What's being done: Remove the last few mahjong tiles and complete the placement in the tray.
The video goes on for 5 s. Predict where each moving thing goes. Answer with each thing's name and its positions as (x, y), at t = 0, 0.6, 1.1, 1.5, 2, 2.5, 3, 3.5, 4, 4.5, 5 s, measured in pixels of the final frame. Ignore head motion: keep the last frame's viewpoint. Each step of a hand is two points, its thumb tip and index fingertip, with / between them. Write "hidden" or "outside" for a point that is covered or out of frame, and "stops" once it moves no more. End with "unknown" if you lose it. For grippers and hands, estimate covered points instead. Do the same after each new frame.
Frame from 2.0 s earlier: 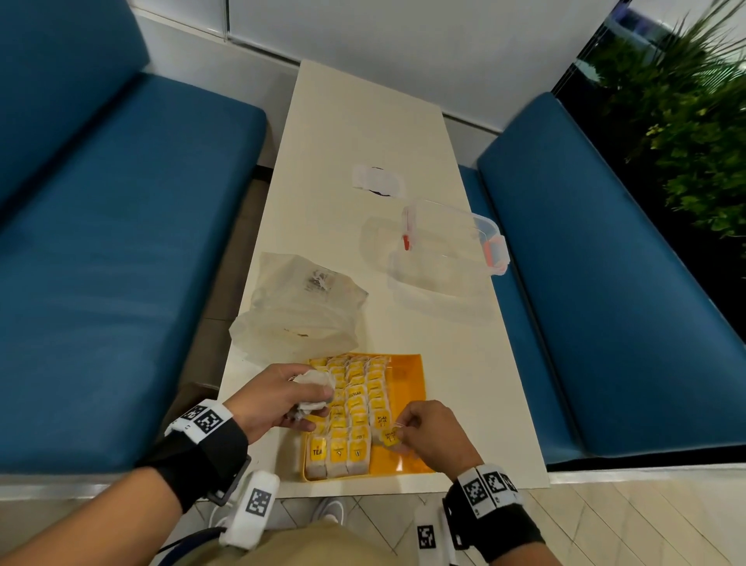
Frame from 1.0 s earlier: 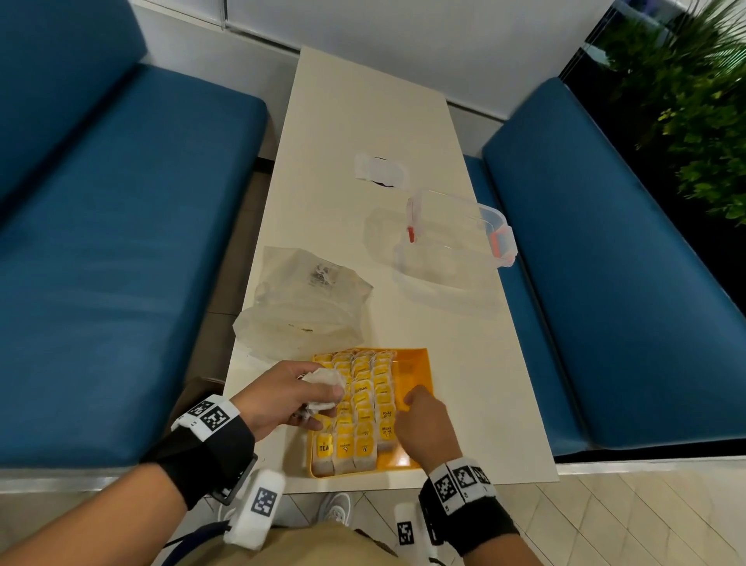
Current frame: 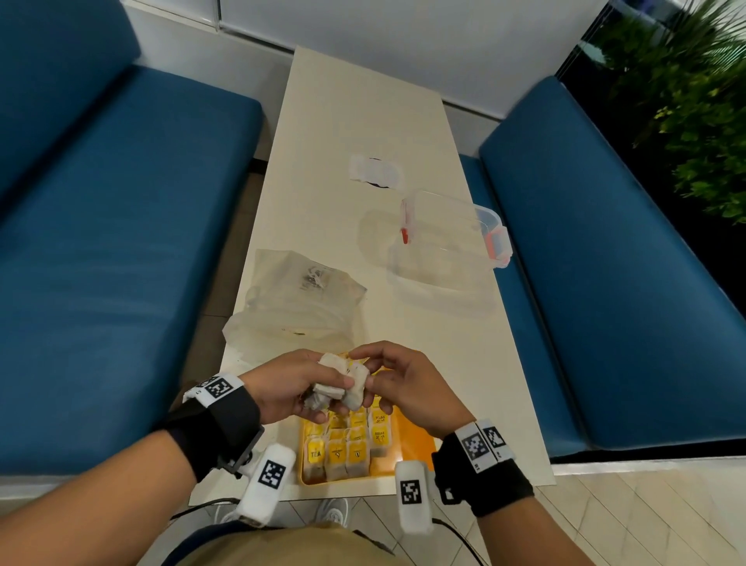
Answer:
bunch of white and yellow tea-bag tiles: (340, 380) (345, 358) (318, 342) (323, 341) (333, 345) (337, 340) (310, 379) (311, 389) (310, 389) (326, 380) (315, 374)
white tea-bag tile with yellow tag: hidden hidden hidden hidden (362, 344) (360, 337) (391, 437) (379, 448) (378, 444) stops
left hand: (351, 384)/(359, 381) (358, 358)/(363, 362) (338, 344)/(338, 346) (338, 344)/(337, 349) (354, 341)/(352, 351) (358, 339)/(359, 345) (330, 381)/(332, 383) (326, 393)/(329, 395) (324, 394)/(330, 394) (349, 389)/(344, 389) (343, 377)/(338, 377)
right hand: (369, 379)/(353, 354) (334, 403)/(333, 392) (381, 392)/(370, 390) (388, 361)/(382, 354) (374, 348)/(382, 336) (369, 340)/(369, 340) (398, 420)/(395, 422) (390, 438)/(383, 435) (388, 434)/(385, 428) (355, 374)/(359, 361) (362, 369)/(359, 351)

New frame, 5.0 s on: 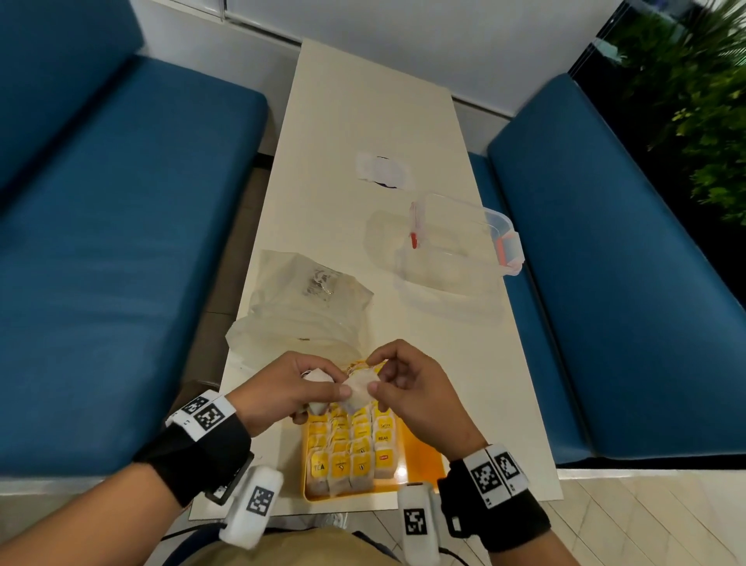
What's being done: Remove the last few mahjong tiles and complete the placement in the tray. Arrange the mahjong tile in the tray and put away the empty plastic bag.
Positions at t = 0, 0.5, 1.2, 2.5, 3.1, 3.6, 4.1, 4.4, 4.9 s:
orange tray: (369, 429) (369, 429) (369, 429) (369, 429) (369, 429) (369, 429) (370, 428) (363, 440) (356, 456)
bunch of white and yellow tea-bag tiles: (322, 389) (316, 388) hidden (302, 410) (328, 380) (326, 364) (299, 397) (287, 410) (298, 408)
white tea-bag tile with yellow tag: (359, 389) (344, 393) (388, 467) (389, 501) stops
white tea-bag tile with yellow tag: hidden hidden hidden hidden (345, 378) (363, 368) (415, 394) (402, 403) (395, 401)
left hand: (351, 393)/(346, 392) (346, 389)/(348, 392) (322, 415)/(325, 415) (331, 361)/(335, 394) (354, 332)/(356, 372) (352, 376)/(355, 368) (322, 410)/(306, 384) (310, 424)/(299, 383) (304, 435)/(297, 395)
right hand: (371, 384)/(368, 366) (370, 387)/(371, 377) (406, 451)/(394, 451) (381, 433)/(394, 408) (344, 376)/(345, 369) (375, 364)/(374, 361) (424, 391)/(425, 391) (408, 398)/(412, 400) (396, 397)/(405, 397)

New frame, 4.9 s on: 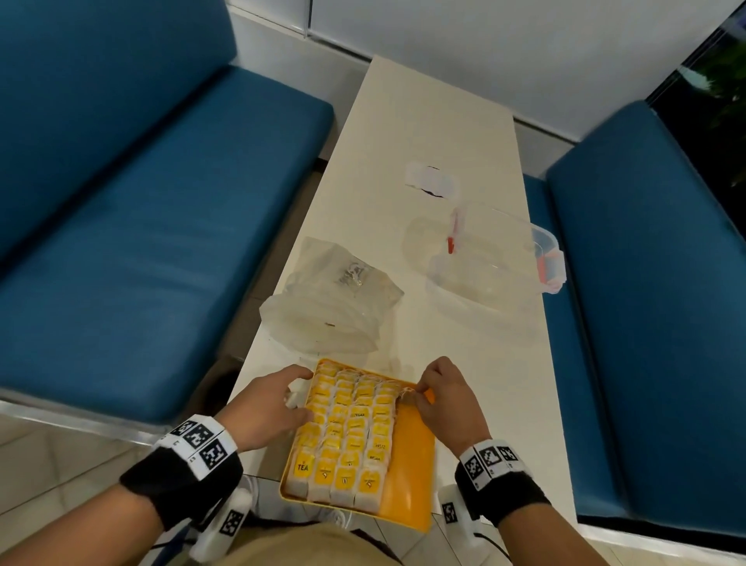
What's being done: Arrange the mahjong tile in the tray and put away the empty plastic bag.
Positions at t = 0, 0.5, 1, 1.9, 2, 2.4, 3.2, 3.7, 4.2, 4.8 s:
bunch of white and yellow tea-bag tiles: (313, 382) (324, 380) (336, 378) (350, 378) (350, 378) (344, 379) (374, 368) (373, 381) hidden hidden
white tea-bag tile with yellow tag: hidden hidden hidden (373, 372) (374, 372) (380, 370) (392, 370) (395, 390) hidden hidden
left hand: (315, 408)/(315, 371) (325, 382)/(309, 387) (352, 355)/(367, 359) (372, 358)/(383, 352) (374, 359)/(388, 351) (372, 369)/(387, 352) (397, 377)/(400, 362) (396, 388)/(401, 378) (407, 395)/(416, 375) (410, 396)/(418, 381)
right hand: (410, 394)/(419, 395) (413, 393)/(420, 389) (369, 391)/(374, 373) (384, 365)/(388, 365) (386, 363)/(391, 364) (393, 360)/(403, 351) (400, 361)/(414, 361) (415, 387)/(406, 389) (413, 436)/(407, 434) (416, 441)/(415, 446)

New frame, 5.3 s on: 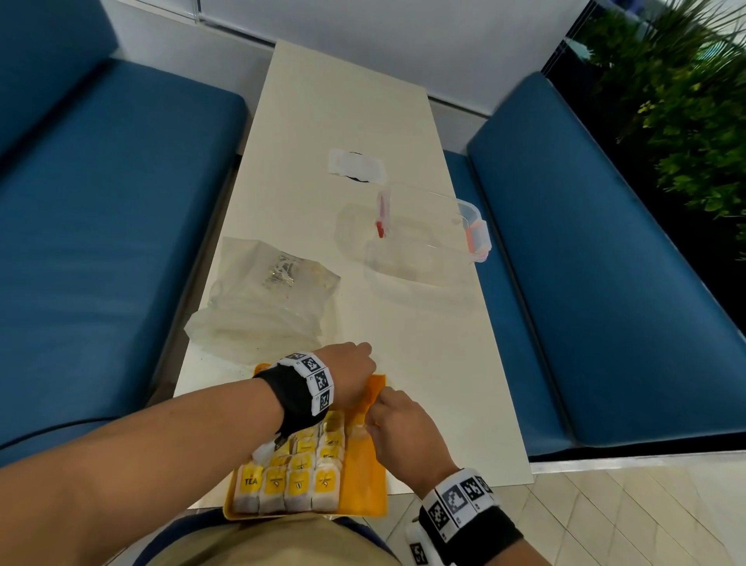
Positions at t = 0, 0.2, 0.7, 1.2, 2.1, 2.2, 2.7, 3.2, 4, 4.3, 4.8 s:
bunch of white and yellow tea-bag tiles: hidden hidden hidden hidden (322, 391) (317, 399) hidden hidden hidden (244, 384) (274, 389)
white tea-bag tile with yellow tag: hidden hidden hidden hidden (350, 381) (357, 376) (362, 367) (358, 426) (352, 393) (352, 391) hidden
left hand: (363, 384)/(359, 377) (362, 381)/(360, 372) (360, 379)/(355, 380) (366, 351)/(378, 356) (343, 365)/(357, 376) (355, 377)/(357, 381) (311, 374)/(288, 383) (257, 377)/(264, 348) (257, 374)/(262, 358) (258, 334)/(268, 366) (294, 357)/(313, 372)
right hand: (372, 424)/(371, 433) (373, 404)/(373, 404) (370, 391)/(365, 391) (368, 377)/(368, 372) (365, 380)/(358, 374) (368, 374)/(362, 366) (377, 375)/(371, 375) (374, 414)/(360, 419) (358, 376)/(362, 377) (360, 367)/(364, 355) (300, 396)/(295, 378)

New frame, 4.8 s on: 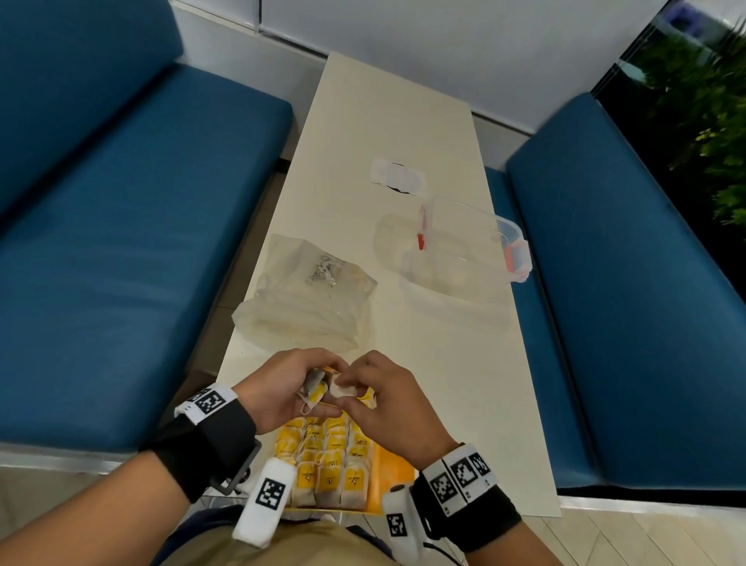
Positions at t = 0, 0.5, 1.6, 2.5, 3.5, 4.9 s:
white tea-bag tile with yellow tag: (343, 386) (353, 381) (384, 425) (382, 415) stops
white tea-bag tile with yellow tag: hidden hidden hidden (320, 366) (347, 358) (383, 429)
left hand: (335, 360)/(350, 377) (349, 390)/(351, 389) (294, 384)/(298, 365) (334, 378)/(341, 348) (357, 363)/(355, 359) (277, 351)/(261, 356)
right hand: (339, 399)/(335, 381) (362, 375)/(357, 371) (397, 402)/(389, 404) (337, 367)/(334, 355) (364, 357)/(364, 345) (378, 373)/(384, 371)

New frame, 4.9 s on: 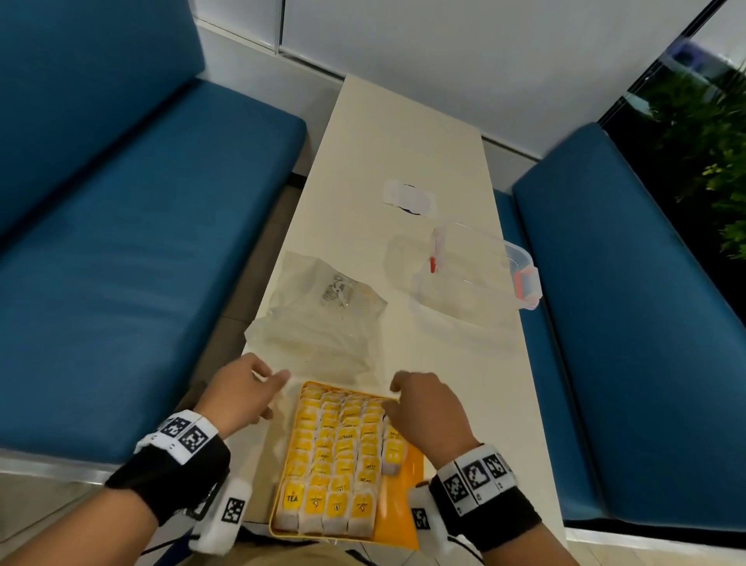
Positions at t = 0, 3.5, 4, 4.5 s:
translucent plastic bag: (317, 316) (299, 286) (300, 274) (309, 279)
right hand: (390, 398)/(395, 395) (351, 298)/(349, 288) (365, 291)/(363, 288) (364, 302)/(365, 292)

